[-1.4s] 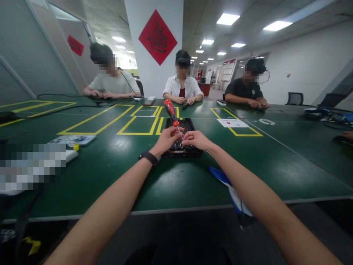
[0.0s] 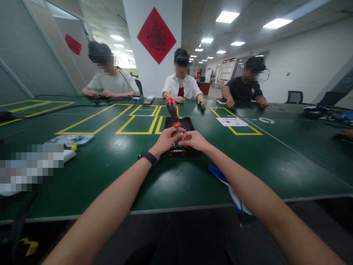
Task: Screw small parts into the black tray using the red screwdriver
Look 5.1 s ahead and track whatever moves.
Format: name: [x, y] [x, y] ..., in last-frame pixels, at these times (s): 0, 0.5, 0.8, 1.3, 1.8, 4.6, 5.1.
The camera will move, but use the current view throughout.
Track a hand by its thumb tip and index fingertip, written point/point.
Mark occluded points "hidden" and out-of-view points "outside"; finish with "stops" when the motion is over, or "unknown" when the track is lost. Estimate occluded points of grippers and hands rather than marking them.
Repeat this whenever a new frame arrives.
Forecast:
red and black screwdriver: [175, 119] [176, 118] [175, 118] [174, 119] [164, 118] [159, 129] [160, 129]
left hand: [183, 134]/[185, 132] [184, 133]/[186, 131] [183, 133]/[186, 131] [183, 134]/[186, 132] [174, 124]/[176, 129] [160, 135]/[157, 140] [160, 135]/[158, 140]
right hand: [178, 145]/[183, 143] [182, 142]/[180, 142] [182, 141]/[182, 141] [181, 143]/[183, 141] [185, 139]/[183, 141] unknown

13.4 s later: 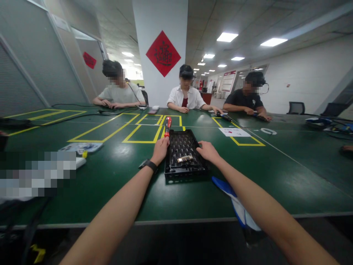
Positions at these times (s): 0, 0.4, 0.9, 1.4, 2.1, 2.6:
red and black screwdriver: [167, 130] [162, 127] [164, 129] [156, 133] [164, 141] [165, 143]
small brass-colored metal part: [185, 158] [185, 158] [182, 157] [182, 156] [180, 154] [174, 171]
left hand: [167, 137]/[167, 145] [164, 134]/[166, 143] [168, 135]/[171, 143] [160, 138]/[164, 143] [164, 143]/[159, 149] [163, 145]/[162, 150]
right hand: [198, 147]/[197, 143] [200, 145]/[198, 142] [186, 156]/[183, 153] [187, 155]/[185, 155] [184, 153]/[180, 151] [179, 164]/[176, 162]

